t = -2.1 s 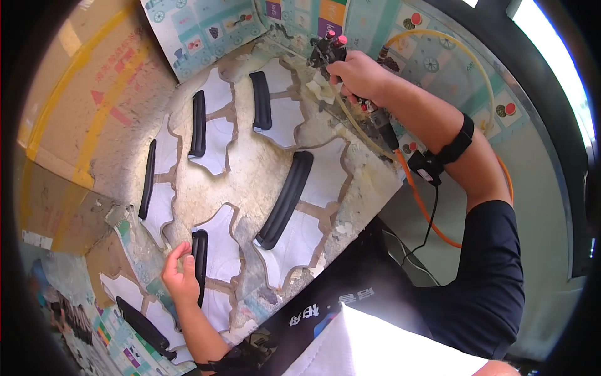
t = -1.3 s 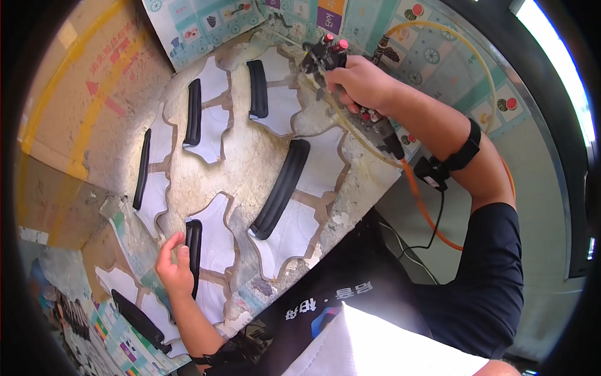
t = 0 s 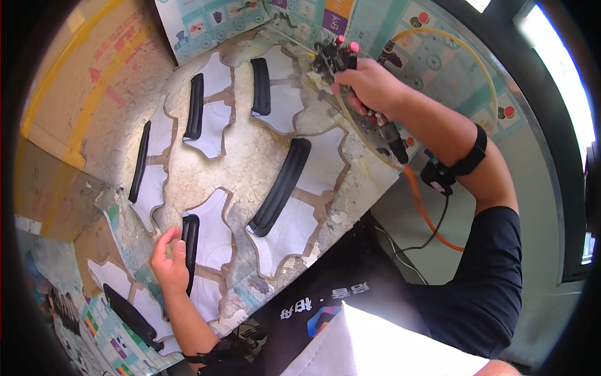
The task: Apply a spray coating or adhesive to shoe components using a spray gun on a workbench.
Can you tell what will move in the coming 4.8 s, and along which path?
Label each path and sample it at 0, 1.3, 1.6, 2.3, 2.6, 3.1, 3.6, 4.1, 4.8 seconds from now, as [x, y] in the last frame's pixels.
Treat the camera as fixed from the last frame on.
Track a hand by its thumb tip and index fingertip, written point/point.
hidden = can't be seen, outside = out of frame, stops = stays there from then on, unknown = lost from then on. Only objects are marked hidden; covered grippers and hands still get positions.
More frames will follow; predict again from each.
black spray gun with red knobs: [340, 63] [250, 58] [246, 64] [255, 76] [259, 91] [254, 62] [220, 107] [168, 128] [162, 127]
left hand: [179, 241]/[174, 230] [186, 241]/[177, 231] [185, 240]/[176, 230] [184, 241]/[176, 230] [184, 241]/[176, 230] [186, 240]/[177, 230] [184, 244]/[174, 232] [194, 245]/[179, 230] [194, 243]/[180, 231]
right hand: [338, 80]/[341, 93] [247, 78]/[255, 87] [244, 82]/[253, 94] [260, 101]/[269, 108] [266, 118]/[274, 120] [260, 87]/[262, 93] [228, 131]/[237, 137] [179, 149]/[190, 152] [178, 153]/[187, 157]

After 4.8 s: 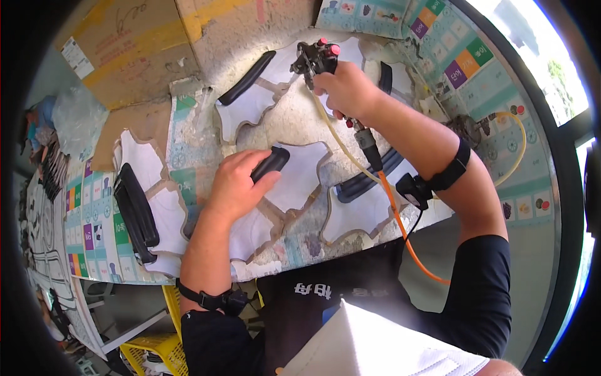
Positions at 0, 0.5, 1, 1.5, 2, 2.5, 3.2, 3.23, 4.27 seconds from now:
black spray gun with red knobs: [319, 62] [311, 81] [318, 80] [332, 60] [345, 66] [375, 207] [330, 252] [330, 255] [362, 218]
left hand: [276, 174]/[268, 156] [270, 169]/[258, 170] [269, 167]/[260, 154] [267, 162]/[257, 162] [263, 157]/[254, 157] [292, 261]/[281, 224] [281, 295]/[276, 286] [283, 297]/[280, 286] unknown
right hand: [320, 91]/[321, 99] [318, 106]/[321, 115] [325, 112]/[327, 121] [331, 84]/[336, 96] [342, 84]/[339, 95] [373, 231]/[364, 232] [332, 282]/[343, 281] [332, 285]/[343, 285] [362, 241]/[363, 250]

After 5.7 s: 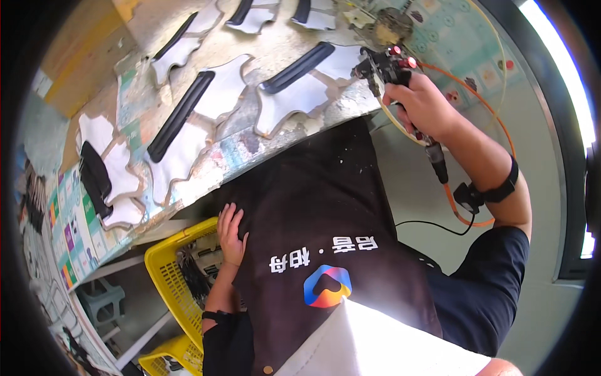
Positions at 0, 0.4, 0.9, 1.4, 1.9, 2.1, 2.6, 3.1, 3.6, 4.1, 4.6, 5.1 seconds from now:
black spray gun with red knobs: [390, 70] [384, 74] [382, 96] [380, 106] [404, 75] [400, 70] [410, 79] [385, 67] [399, 71] stops
white shoe upper with black collar: [310, 83] [310, 83] [310, 83] [310, 83] [310, 83] [310, 83] [310, 83] [310, 83] [318, 75] [245, 102] [257, 124] [259, 136]
left hand: [247, 229]/[241, 211] [244, 228]/[241, 210] [246, 228]/[239, 210] [246, 229]/[239, 211] [246, 227]/[239, 209] [246, 227]/[239, 210] [245, 225]/[238, 210] [287, 108]/[283, 94] [311, 66]/[304, 65] [225, 84]/[220, 88] [239, 103]/[236, 106] [234, 125]/[238, 129]
right hand: [390, 93]/[390, 103] [385, 91]/[387, 105] [389, 115]/[390, 130] [389, 126]/[391, 138] [401, 94]/[404, 106] [399, 89]/[399, 101] [408, 96]/[406, 106] [395, 77]/[392, 62] [377, 45]/[377, 33] [359, 56]/[359, 47] [354, 59]/[356, 54] [354, 61]/[355, 58]

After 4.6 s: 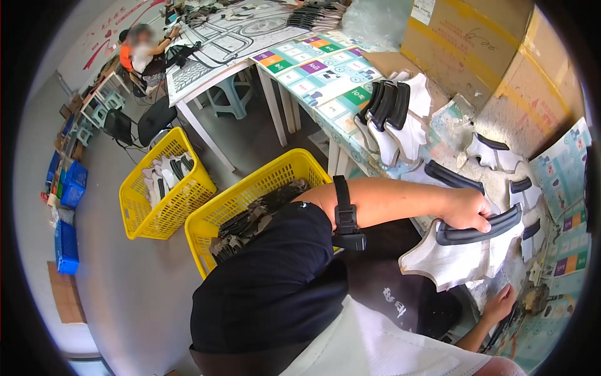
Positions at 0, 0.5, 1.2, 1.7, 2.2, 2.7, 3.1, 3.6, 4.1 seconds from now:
white shoe upper with black collar: [468, 244] [454, 247] stops
left hand: [485, 230]/[479, 227] [464, 228]/[458, 230] [453, 232]/[446, 235] stops

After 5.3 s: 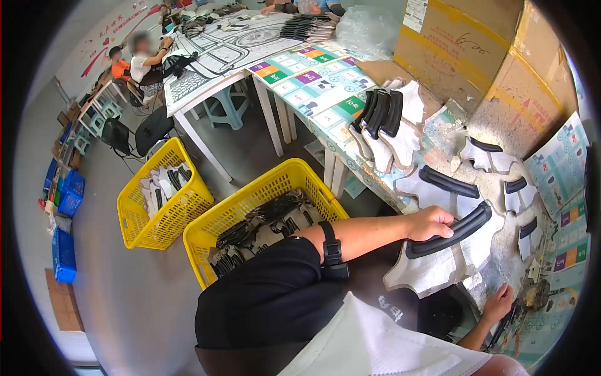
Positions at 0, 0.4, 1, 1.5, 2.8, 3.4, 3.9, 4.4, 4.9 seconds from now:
white shoe upper with black collar: [448, 251] [448, 250] [447, 246] [413, 215] hidden hidden hidden hidden hidden
white shoe upper with black collar: [444, 192] [444, 192] [444, 192] [444, 192] [472, 202] outside hidden hidden hidden
left hand: [449, 235]/[443, 237] [449, 234]/[444, 237] [453, 220]/[449, 228] [419, 191]/[421, 180] [476, 189]/[469, 183] [250, 13]/[265, 19] [409, 111]/[409, 118] [477, 137]/[468, 127] [495, 130]/[490, 134]
right hand: [505, 285]/[506, 285] [506, 284]/[506, 285] [505, 284]/[505, 285] [504, 285]/[504, 286] [503, 291]/[503, 292] [502, 281]/[502, 282] [502, 287]/[502, 288] [494, 291]/[495, 292] [493, 286]/[494, 287]

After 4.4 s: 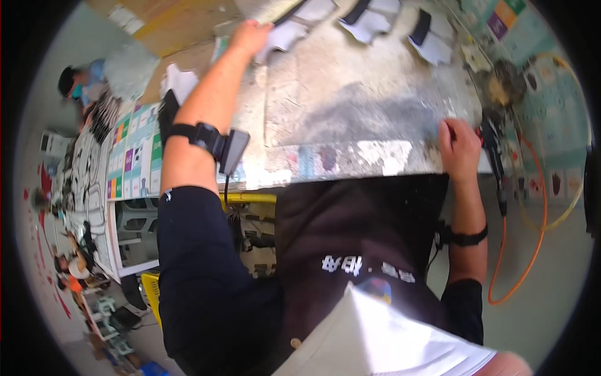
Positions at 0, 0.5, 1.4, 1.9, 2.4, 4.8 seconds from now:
white shoe upper with black collar: [370, 17] [370, 17] [370, 17] [370, 17] [360, 4] hidden
white shoe upper with black collar: [432, 35] [432, 35] [432, 35] [432, 35] [432, 35] [231, 154]
left hand: [270, 22]/[258, 25] outside/[272, 7] [75, 168]/[81, 158] [324, 22]/[315, 23] [330, 3]/[335, 9] [195, 142]/[207, 135]
right hand: [445, 132]/[447, 131] [438, 128]/[441, 127] [445, 117]/[447, 116] [436, 126]/[438, 127] [432, 128]/[436, 118] [436, 133]/[432, 123]

